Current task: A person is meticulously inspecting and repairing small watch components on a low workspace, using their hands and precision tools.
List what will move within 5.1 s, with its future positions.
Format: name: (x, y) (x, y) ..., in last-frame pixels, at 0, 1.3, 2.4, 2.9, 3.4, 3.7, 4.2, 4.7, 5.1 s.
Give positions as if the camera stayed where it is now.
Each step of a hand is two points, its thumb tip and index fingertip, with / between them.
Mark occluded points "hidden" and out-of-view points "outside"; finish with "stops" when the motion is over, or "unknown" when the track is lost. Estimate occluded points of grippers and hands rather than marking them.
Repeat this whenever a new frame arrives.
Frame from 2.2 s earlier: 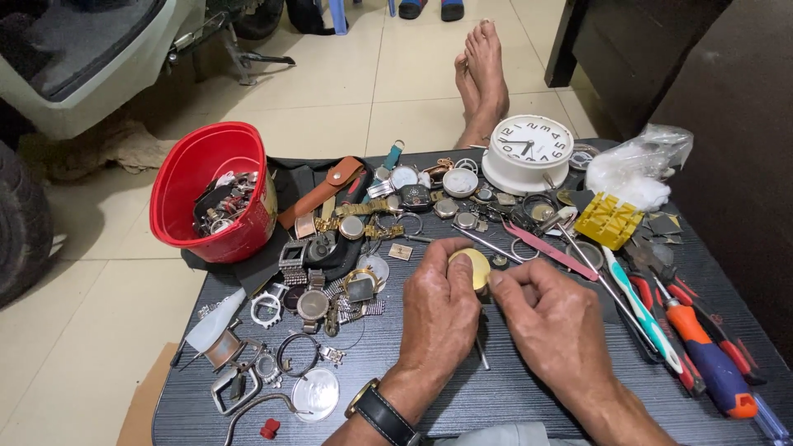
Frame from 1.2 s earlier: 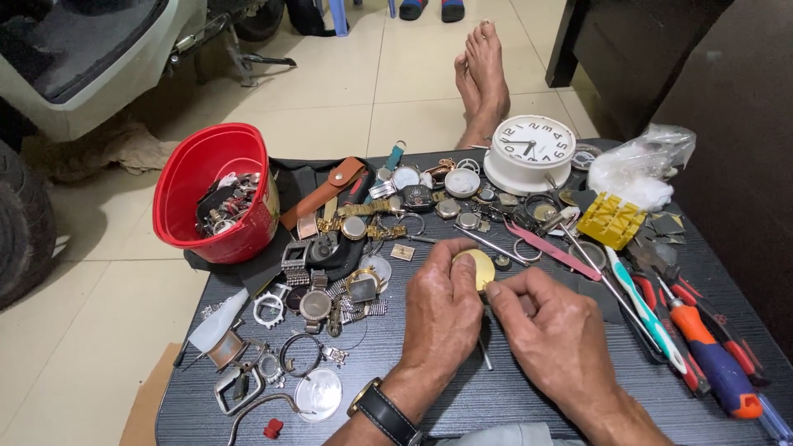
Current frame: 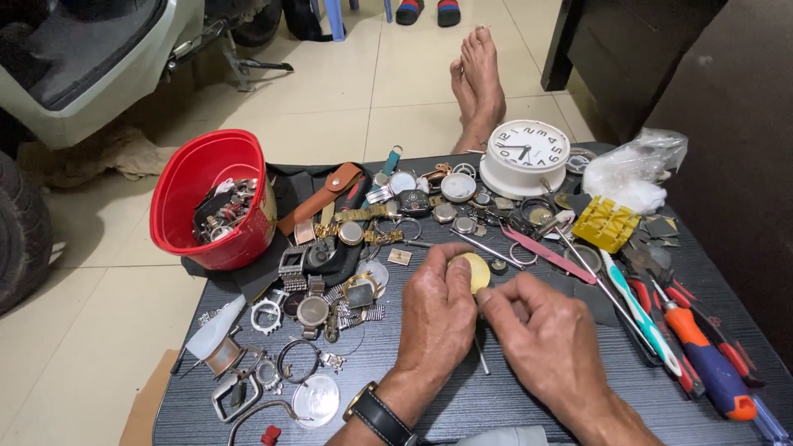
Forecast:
right hand: (489, 304)/(492, 316) (497, 288)/(500, 303) (495, 293)/(498, 305) (489, 302)/(494, 317) (491, 296)/(494, 306) stops

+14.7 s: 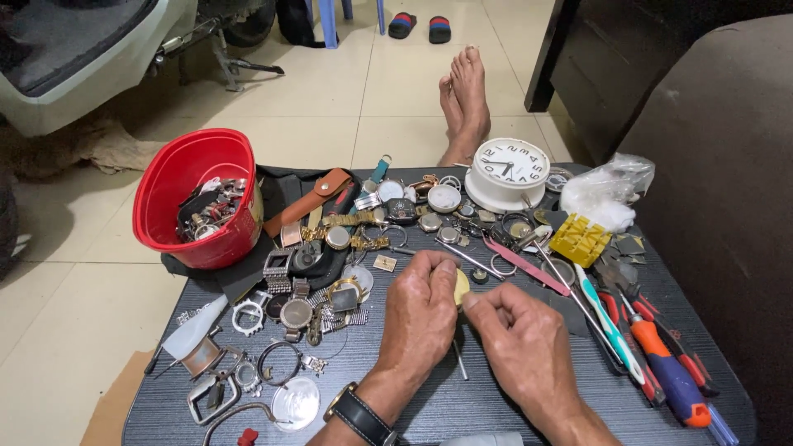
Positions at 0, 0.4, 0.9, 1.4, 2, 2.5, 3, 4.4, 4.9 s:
right hand: (472, 307)/(474, 324) (472, 304)/(474, 320) (471, 305)/(474, 323) (472, 304)/(475, 320) (472, 308)/(477, 327) (468, 308)/(469, 322) (471, 305)/(469, 317) (476, 300)/(479, 304) (473, 304)/(478, 316)

